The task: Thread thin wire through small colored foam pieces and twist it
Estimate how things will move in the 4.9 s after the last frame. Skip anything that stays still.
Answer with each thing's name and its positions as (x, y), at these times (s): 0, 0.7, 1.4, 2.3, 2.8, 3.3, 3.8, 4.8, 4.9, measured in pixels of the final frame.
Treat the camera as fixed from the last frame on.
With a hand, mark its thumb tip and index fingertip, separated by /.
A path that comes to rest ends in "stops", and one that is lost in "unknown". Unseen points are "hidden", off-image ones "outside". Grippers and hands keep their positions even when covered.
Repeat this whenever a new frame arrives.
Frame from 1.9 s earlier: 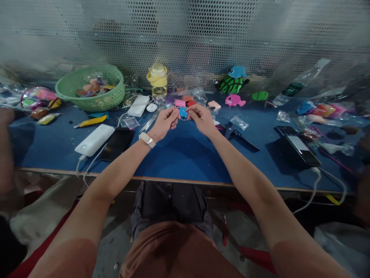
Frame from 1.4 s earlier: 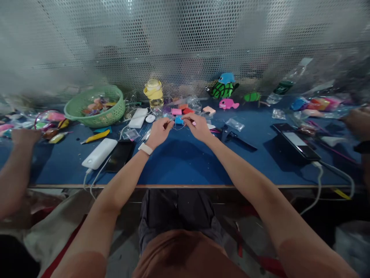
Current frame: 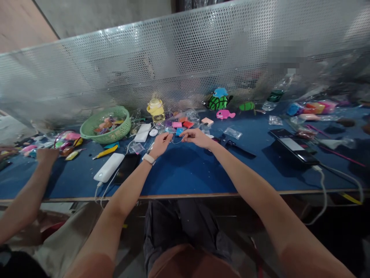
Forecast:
thin wire bent into a loop: (177, 141) (180, 148) stops
dark blue long-handled cutting pliers: (231, 144) (231, 144) (231, 144) (231, 144) (231, 144) (231, 144) (224, 132) (217, 120) (215, 120)
left hand: (174, 133)/(169, 143) (172, 149)/(181, 151) (170, 143)/(171, 144) (164, 139)/(165, 138) (151, 142)/(151, 141) (150, 142)/(151, 142) (149, 142)/(151, 141) (149, 142)/(150, 141) (152, 141)/(150, 141)
right hand: (183, 141)/(178, 138) (202, 137)/(201, 135) (192, 141)/(184, 142) (191, 142)/(188, 142) (213, 139)/(226, 137) unknown

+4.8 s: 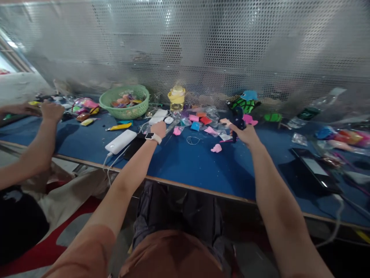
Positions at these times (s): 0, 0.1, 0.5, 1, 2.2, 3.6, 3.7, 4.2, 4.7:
dark blue long-handled cutting pliers: (239, 122) (237, 121) (231, 120) (238, 115) (237, 117) (208, 124) (207, 125) (203, 127) (200, 133)
straight piece of thin wire: hidden hidden hidden hidden (154, 91) (197, 129) (198, 129) (187, 139) (185, 144)
left hand: (162, 127)/(163, 127) (165, 127)/(163, 127) (164, 128)/(163, 128) (163, 129)/(164, 130) (147, 107)/(152, 103) (201, 128)/(199, 132) (201, 128)/(198, 132) (196, 127)/(195, 131) (197, 135)/(201, 126)
right hand: (229, 125)/(231, 129) (228, 124)/(230, 130) (223, 125)/(227, 133) (230, 121)/(231, 126) (229, 120)/(233, 126) (206, 126)/(208, 135) (208, 125)/(209, 137) (205, 127)/(206, 138) (199, 130)/(202, 142)

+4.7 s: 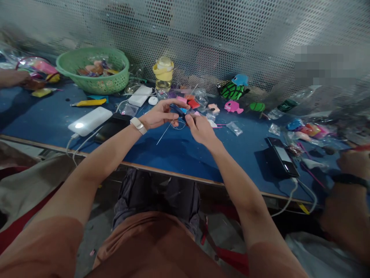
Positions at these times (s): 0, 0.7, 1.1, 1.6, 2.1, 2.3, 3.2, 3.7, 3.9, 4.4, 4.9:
dark blue long-handled cutting pliers: (185, 116) (185, 115) (194, 110) (198, 106) (196, 107) (194, 110) (191, 111) (187, 115) (187, 114) (187, 112) (188, 110)
straight piece of thin wire: (168, 127) (170, 112) (170, 103) (174, 99) (175, 101) (174, 106) (180, 110) hidden hidden hidden hidden
left hand: (181, 118)/(187, 108) (177, 111)/(185, 103) (167, 100)/(174, 95) (174, 105)/(174, 98) (175, 101)/(170, 106) (176, 107)/(174, 108) (179, 112)/(182, 112) (178, 111)/(180, 114) (179, 109)/(180, 112) stops
right hand: (184, 112)/(187, 127) (189, 109)/(187, 127) (203, 101)/(195, 123) (213, 96)/(193, 116) (207, 98)/(192, 118) (201, 100)/(192, 121) (198, 101)/(190, 124) (194, 104)/(185, 124) (195, 103)/(184, 123) (192, 105)/(189, 125) (194, 104)/(190, 124)

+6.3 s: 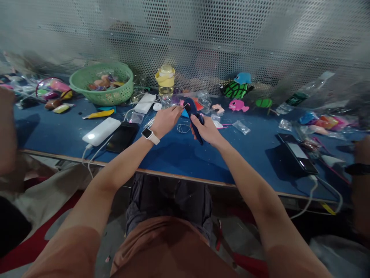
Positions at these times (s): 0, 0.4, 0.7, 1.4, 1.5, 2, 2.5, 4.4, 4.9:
dark blue long-handled cutting pliers: (194, 116) (194, 117) (194, 117) (194, 117) (195, 117) (187, 121) (182, 119) (90, 121) (90, 123)
left hand: (179, 111)/(182, 108) (183, 114)/(184, 113) (183, 114)/(184, 114) (173, 109)/(181, 102) (171, 105)/(177, 100) (173, 108)/(175, 113) (176, 111)/(178, 115) (183, 115)/(182, 123) (182, 116)/(182, 123)
right hand: (188, 112)/(192, 127) (202, 105)/(190, 127) (200, 105)/(191, 127) (190, 118)/(192, 129) (190, 117)/(192, 129) (178, 128)/(187, 129) (169, 99)/(179, 117) (95, 107)/(100, 107) (105, 118)/(108, 111)

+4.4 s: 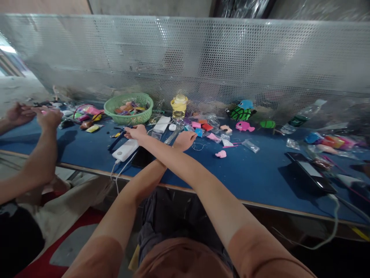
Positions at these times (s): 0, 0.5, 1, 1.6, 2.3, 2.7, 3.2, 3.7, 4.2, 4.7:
straight piece of thin wire: hidden hidden hidden (207, 141) (205, 137) (205, 138) (206, 140) (205, 141) (207, 150) (201, 142)
left hand: (196, 135)/(195, 142) (196, 136)/(195, 142) (195, 128)/(194, 136) (213, 142)/(203, 142) (204, 138)/(203, 139) (201, 137)/(203, 139) (198, 143)/(202, 146) (200, 142)/(202, 145) (201, 151)/(200, 155) (197, 140)/(198, 142)
right hand: (123, 128)/(127, 128) (130, 137)/(131, 131) (184, 118)/(184, 115) (205, 137)/(205, 140) (206, 140)/(205, 142) (206, 142)/(206, 144) (208, 142)/(204, 143) (205, 143)/(204, 145) (206, 153)/(206, 154) unknown

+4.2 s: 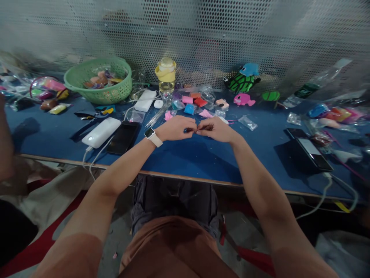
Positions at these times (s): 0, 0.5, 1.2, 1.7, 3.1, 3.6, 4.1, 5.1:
dark blue long-handled cutting pliers: (88, 123) (88, 123) (88, 123) hidden (213, 117) (123, 98) (116, 113) (115, 115)
straight piece of thin wire: (197, 130) (190, 120) (188, 119) (193, 116) (231, 101) (222, 103) (220, 102) (204, 118)
left hand: (190, 131)/(190, 136) (186, 118)/(188, 121) (164, 114)/(160, 106) (100, 112)/(96, 113) (211, 101)/(208, 116) (116, 95)/(120, 100) (113, 119)/(107, 110) (184, 125)/(187, 121)

